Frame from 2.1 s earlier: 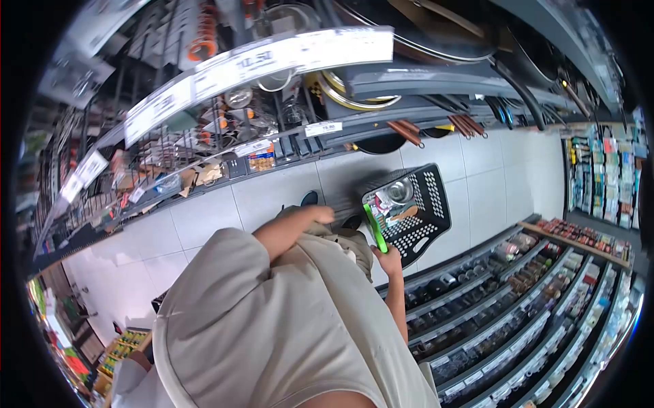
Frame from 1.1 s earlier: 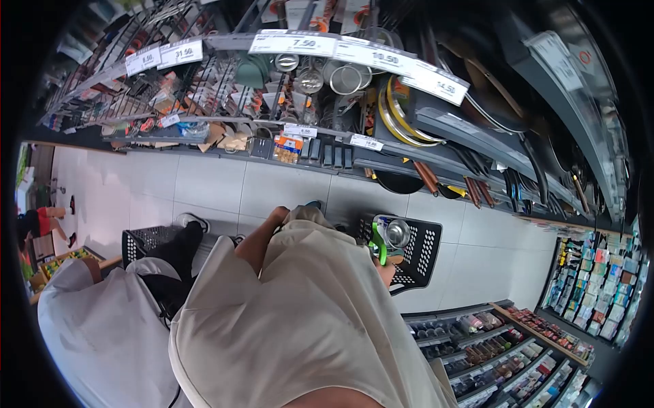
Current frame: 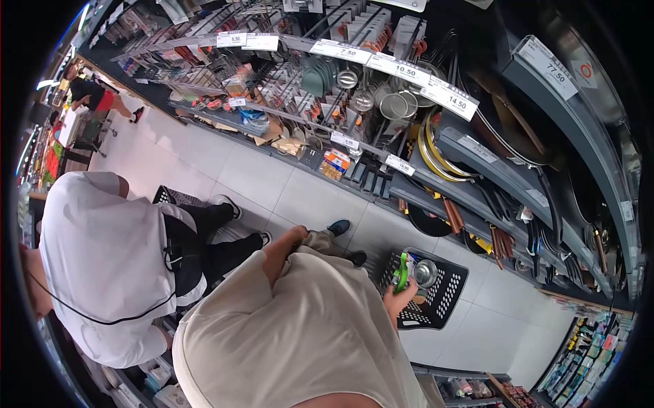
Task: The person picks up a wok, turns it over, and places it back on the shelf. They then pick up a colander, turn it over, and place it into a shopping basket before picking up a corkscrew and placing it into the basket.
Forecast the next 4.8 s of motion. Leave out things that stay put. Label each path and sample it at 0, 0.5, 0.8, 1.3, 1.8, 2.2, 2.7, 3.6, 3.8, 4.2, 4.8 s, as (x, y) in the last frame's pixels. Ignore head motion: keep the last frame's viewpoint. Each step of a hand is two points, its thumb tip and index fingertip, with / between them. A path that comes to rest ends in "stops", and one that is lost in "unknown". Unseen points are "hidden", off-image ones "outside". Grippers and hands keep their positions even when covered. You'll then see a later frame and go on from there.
packaged gray T-shaped corkscrew: (401, 3) (401, 3) (401, 3) (401, 3) (401, 3) outside (396, 5) (391, 241) (393, 265) (398, 282) (396, 307)
left hand: (307, 241)/(305, 237) (303, 224)/(300, 221) (309, 218)/(312, 215) (329, 195)/(336, 187) outside outside outside (386, 263)/(393, 258) (394, 286)/(398, 284) (414, 298)/(412, 296) (400, 298)/(401, 299)
right hand: (393, 287)/(409, 277) (371, 272)/(373, 269) (378, 269)/(378, 268) (424, 226)/(423, 222) (440, 3)/outside outside (426, 1)/(417, 10) (415, 272)/(411, 265) (418, 298)/(415, 288) (427, 319)/(425, 309) (398, 308)/(388, 295)

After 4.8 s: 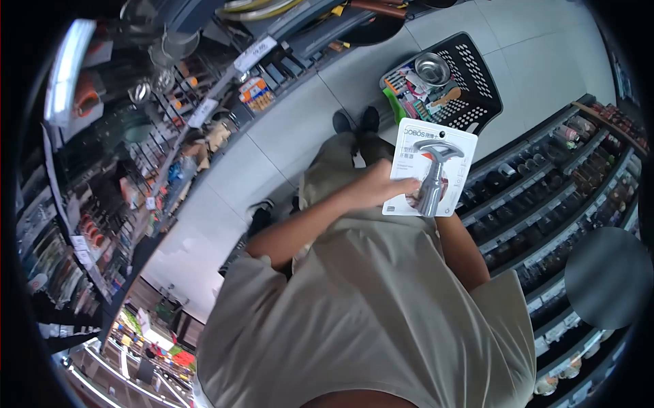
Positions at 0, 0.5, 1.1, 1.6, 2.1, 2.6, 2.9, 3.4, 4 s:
packaged gray T-shaped corkscrew: (432, 168) (382, 192) (313, 174) (300, 191) (318, 199) (329, 201) (348, 204) (344, 224) (304, 231)
black shopping basket with green handle: (441, 90) (441, 90) (437, 91) (446, 91) (444, 97) (449, 97) (448, 99) (445, 104) (445, 104)
left hand: (416, 184)/(422, 174) (377, 209)/(397, 188) (299, 177)/(326, 158) (275, 178)/(304, 168) (299, 191)/(311, 169) (312, 187)/(316, 168) (341, 194)/(343, 170) (339, 217)/(335, 186) (300, 221)/(265, 198)
right hand: (435, 166)/(412, 163) (413, 164)/(411, 160) (412, 147)/(418, 142) (407, 152)/(410, 143) (406, 149)/(413, 144) (414, 151)/(422, 145) (417, 151)/(426, 146) (422, 148)/(422, 126) (309, 224)/(327, 182)

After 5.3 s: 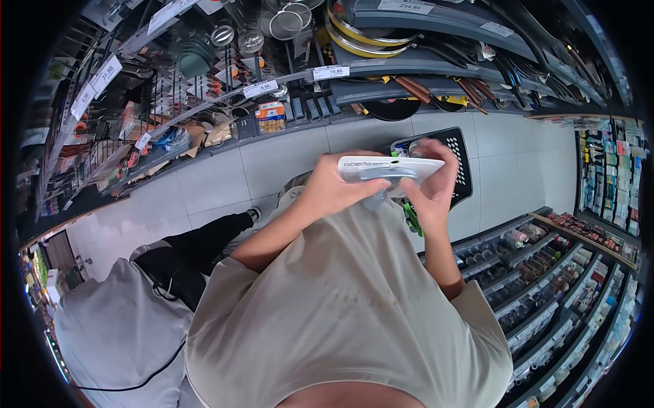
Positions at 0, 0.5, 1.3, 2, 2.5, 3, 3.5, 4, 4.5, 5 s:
packaged gray T-shaped corkscrew: (386, 175) (375, 174) (365, 187) (368, 194) (374, 200) (369, 199) (373, 202) (377, 190) (360, 167) (381, 162)
left hand: (385, 185)/(384, 163) (377, 183)/(372, 164) (362, 181)/(363, 166) (365, 191)/(344, 154) (375, 188)/(365, 161) (362, 173)/(354, 159) (368, 168)/(376, 157) (384, 155)/(378, 149) (345, 136)/(354, 135) (356, 149)/(374, 154)
right hand: (405, 178)/(434, 149) (366, 219)/(354, 202) (416, 189)/(434, 188) (376, 193)/(402, 157) (389, 190)/(403, 170) (386, 187)/(386, 161) (393, 184)/(392, 164) (399, 167)/(399, 150) (403, 190)/(409, 188) (399, 179)/(402, 180)

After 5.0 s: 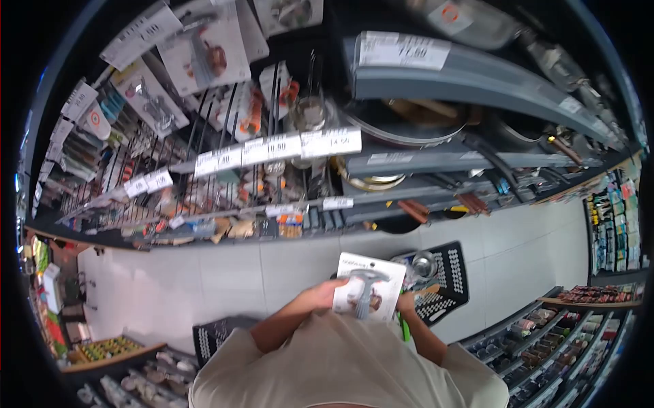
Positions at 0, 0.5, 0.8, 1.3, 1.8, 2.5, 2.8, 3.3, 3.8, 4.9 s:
packaged gray T-shaped corkscrew: (367, 288) (367, 288) (364, 289) (332, 283) (263, 279) (217, 282) (193, 271) (165, 260) (150, 278) (183, 298)
black shopping basket with green handle: (430, 283) (429, 284) (430, 282) (424, 285) (394, 289) (353, 272) (337, 263) (340, 258) (277, 274) (211, 293)
left hand: (347, 278)/(363, 280) (357, 288)/(367, 278) (349, 293)/(359, 282) (288, 286)/(309, 282) (205, 286)/(221, 279) (166, 291)/(176, 282) (147, 280)/(155, 272) (122, 266)/(130, 259) (114, 283)/(120, 276) (145, 284)/(153, 288)
right hand: (393, 294)/(396, 295) (390, 294)/(392, 295) (391, 293)/(393, 299) (390, 291)/(392, 298) (367, 284)/(369, 292) (321, 273)/(322, 279) (300, 270)/(302, 275) (301, 280)/(302, 281) (230, 275)/(232, 281) (161, 306)/(164, 299)

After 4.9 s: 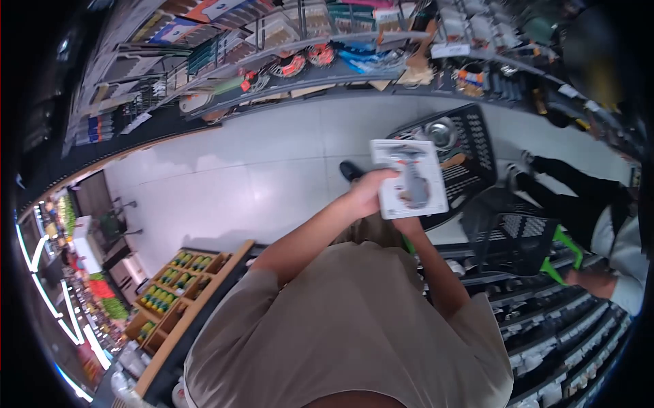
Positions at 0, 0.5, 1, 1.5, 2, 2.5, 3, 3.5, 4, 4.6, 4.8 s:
packaged gray T-shaped corkscrew: (409, 178) hidden hidden hidden hidden hidden hidden (232, 180) stops
black shopping basket with green handle: (450, 165) (442, 159) (431, 151) (426, 154) (426, 152) (383, 180) (323, 194) (264, 198) (248, 192) (213, 177) (202, 179)
left hand: (398, 173)/(409, 176) (434, 163)/(431, 162) (415, 155)/(412, 153) (410, 156)/(408, 155) (373, 168)/(376, 166) (289, 234)/(293, 232) (303, 266)/(316, 262) (247, 264)/(260, 260) (234, 216)/(237, 211) (197, 227)/(197, 231) (184, 221)/(186, 224)
right hand: (385, 204)/(390, 189) (389, 212)/(390, 203) (395, 207)/(396, 200) (386, 223)/(388, 218) (387, 231)/(386, 225) (349, 250)/(350, 243) (321, 278)/(319, 273) (268, 265)/(267, 260) (227, 206)/(227, 198) (198, 219)/(199, 212) (181, 214)/(182, 208)

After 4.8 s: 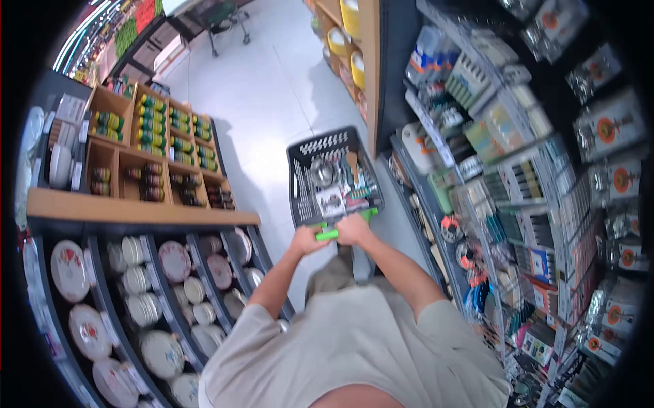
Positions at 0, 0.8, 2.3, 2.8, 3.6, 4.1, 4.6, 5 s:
black shopping basket with green handle: (333, 178) (325, 160) stops
stainless steel cutting board: (418, 146) (418, 146) (418, 146) (417, 143) (421, 148) (428, 151) stops
left hand: (331, 240)/(322, 234) (328, 210)/(326, 204) (369, 196)/(369, 193) stops
right hand: (340, 236)/(345, 232) (373, 175)/(374, 166) (426, 171)/(424, 170) (424, 173)/(423, 170) (427, 161)/(424, 166) stops

